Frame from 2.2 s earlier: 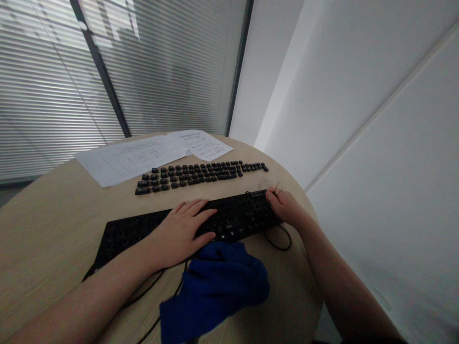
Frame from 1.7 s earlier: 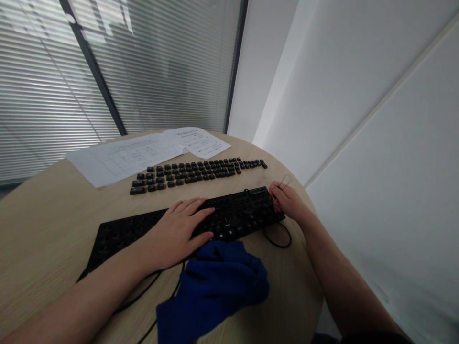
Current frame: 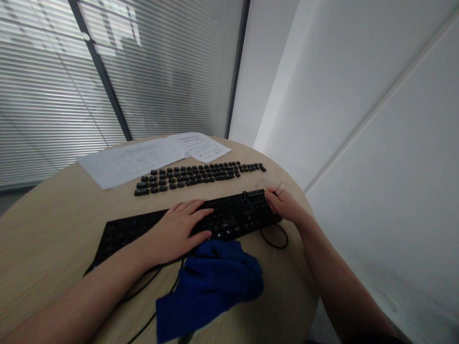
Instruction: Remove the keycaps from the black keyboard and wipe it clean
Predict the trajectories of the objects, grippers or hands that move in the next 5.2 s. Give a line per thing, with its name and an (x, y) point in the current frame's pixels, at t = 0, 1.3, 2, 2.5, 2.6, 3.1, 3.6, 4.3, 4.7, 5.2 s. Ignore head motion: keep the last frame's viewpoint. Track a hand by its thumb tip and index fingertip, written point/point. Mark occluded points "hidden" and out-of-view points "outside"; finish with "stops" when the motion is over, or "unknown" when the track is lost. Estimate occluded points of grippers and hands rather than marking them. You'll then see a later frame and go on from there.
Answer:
wire keycap puller with black handle: (274, 195) (235, 239) (245, 229) (259, 199) (263, 183) hidden hidden (300, 162) (287, 177) (287, 189)
small black keycap: hidden (213, 223) (219, 223) (245, 196) (249, 181) (241, 177) stops
left hand: (210, 231)/(212, 212) (216, 224)/(211, 228) (222, 227)/(213, 229) (215, 224)/(217, 217) (207, 219)/(209, 219) (195, 214)/(196, 219) (191, 208)/(193, 210) (192, 209)/(183, 222) (198, 214)/(189, 227) (206, 223)/(211, 213)
right hand: (263, 194)/(268, 201) (229, 243)/(229, 251) (235, 226)/(225, 218) (246, 198)/(245, 195) (251, 184)/(249, 181) (244, 179)/(242, 177) (245, 177)/(241, 175) (317, 145)/(294, 153) (283, 178)/(283, 173) (289, 178)/(282, 188)

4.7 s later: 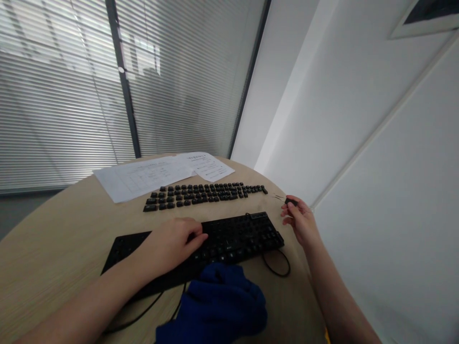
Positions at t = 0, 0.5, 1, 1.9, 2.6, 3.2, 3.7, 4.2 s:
wire keycap puller with black handle: (290, 202) (291, 214) (283, 217) (281, 216) (281, 214) (281, 213) (280, 219) (285, 214)
left hand: (206, 234)/(197, 247) (213, 244)/(218, 233) (216, 252)/(219, 230) stops
right hand: (287, 203)/(287, 198) (293, 203)/(286, 212) (281, 209)/(278, 217) (276, 211)/(276, 219) (275, 212)/(275, 223) (274, 211)/(276, 223) (271, 218)/(275, 227) (277, 212)/(279, 223)

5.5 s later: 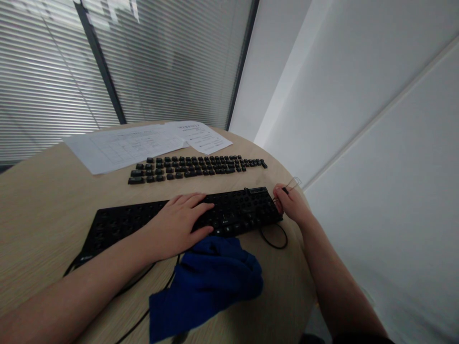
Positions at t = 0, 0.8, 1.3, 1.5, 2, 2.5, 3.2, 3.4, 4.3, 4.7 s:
wire keycap puller with black handle: (285, 191) (282, 198) (290, 198) (294, 197) (239, 203) (217, 217) (231, 206) hidden hidden hidden
small black keycap: hidden hidden hidden (273, 202) (216, 194) (199, 198) (190, 194) (200, 200) (249, 178) (251, 172)
left hand: (211, 227)/(213, 207) (212, 226)/(214, 206) (212, 227)/(213, 206) (211, 227)/(214, 207) (206, 204)/(201, 211) (201, 203)/(194, 207) (195, 199)/(187, 203) (203, 205)/(194, 209) (189, 212)/(189, 217) (177, 205)/(179, 203)
right hand: (275, 189)/(277, 200) (271, 195)/(275, 204) (281, 191)/(281, 201) (288, 187)/(286, 199) (229, 205)/(227, 213) (210, 221)/(205, 227) (224, 203)/(217, 206) (235, 201)/(220, 195) (250, 181)/(249, 179) (250, 175)/(250, 173)

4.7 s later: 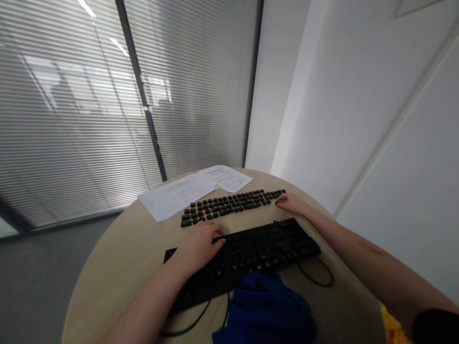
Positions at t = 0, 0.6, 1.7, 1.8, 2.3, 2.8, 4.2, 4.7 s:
wire keycap puller with black handle: hidden hidden hidden hidden (290, 232) (210, 249) (206, 267) (207, 279)
left hand: (222, 239)/(223, 238) (219, 239)/(220, 237) (195, 245)/(189, 250) (200, 245)/(194, 249) (212, 248)/(207, 251) unknown
right hand: (278, 205)/(277, 203) (278, 202)/(275, 197) (305, 226)/(297, 228) (305, 225)/(297, 227) (279, 212)/(266, 225) (204, 245)/(208, 247) (201, 269)/(205, 282) (195, 294)/(204, 301)

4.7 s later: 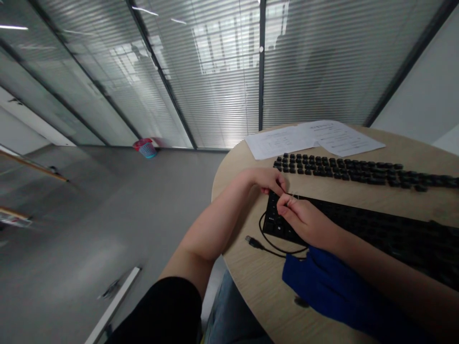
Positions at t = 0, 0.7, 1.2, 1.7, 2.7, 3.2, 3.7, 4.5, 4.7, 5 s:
wire keycap puller with black handle: (288, 204) (287, 206) (294, 206) (295, 205) (286, 217) (287, 219) (288, 216) stops
left hand: (283, 197)/(284, 196) (284, 197)/(283, 196) (284, 197)/(283, 196) (284, 196)/(282, 195) (283, 186)/(276, 187) (283, 187)/(278, 187) (279, 199)/(281, 191) (281, 201)/(281, 192) stops
right hand: (276, 207)/(281, 216) (276, 211)/(279, 218) (282, 207)/(284, 216) (284, 206)/(285, 215) (285, 216)/(276, 216) (275, 221)/(271, 219) (275, 217)/(268, 212) (279, 222)/(270, 216) stops

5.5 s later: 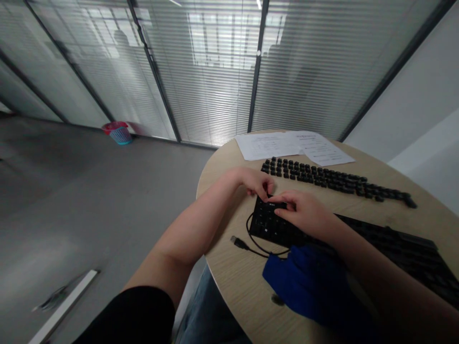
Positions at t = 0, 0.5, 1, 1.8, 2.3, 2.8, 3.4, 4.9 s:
wire keycap puller with black handle: (285, 205) (306, 185) (317, 179) (321, 179) (339, 186) (340, 176) (307, 204) (295, 213)
wide black keycap: (273, 204) (291, 182) (264, 170) (264, 175) stops
left hand: (267, 202)/(268, 196) (284, 182)/(286, 178) (259, 171)/(259, 170) (258, 176)/(260, 174) (260, 176)/(261, 173) (265, 162)/(262, 166) (269, 148)/(263, 157) (282, 197)/(275, 199)
right hand: (277, 210)/(267, 202) (293, 187)/(295, 183) (304, 175)/(303, 177) (308, 174)/(307, 176) (348, 163)/(319, 177) (364, 155)/(327, 172) (301, 182)/(295, 199) (300, 200)/(292, 210)

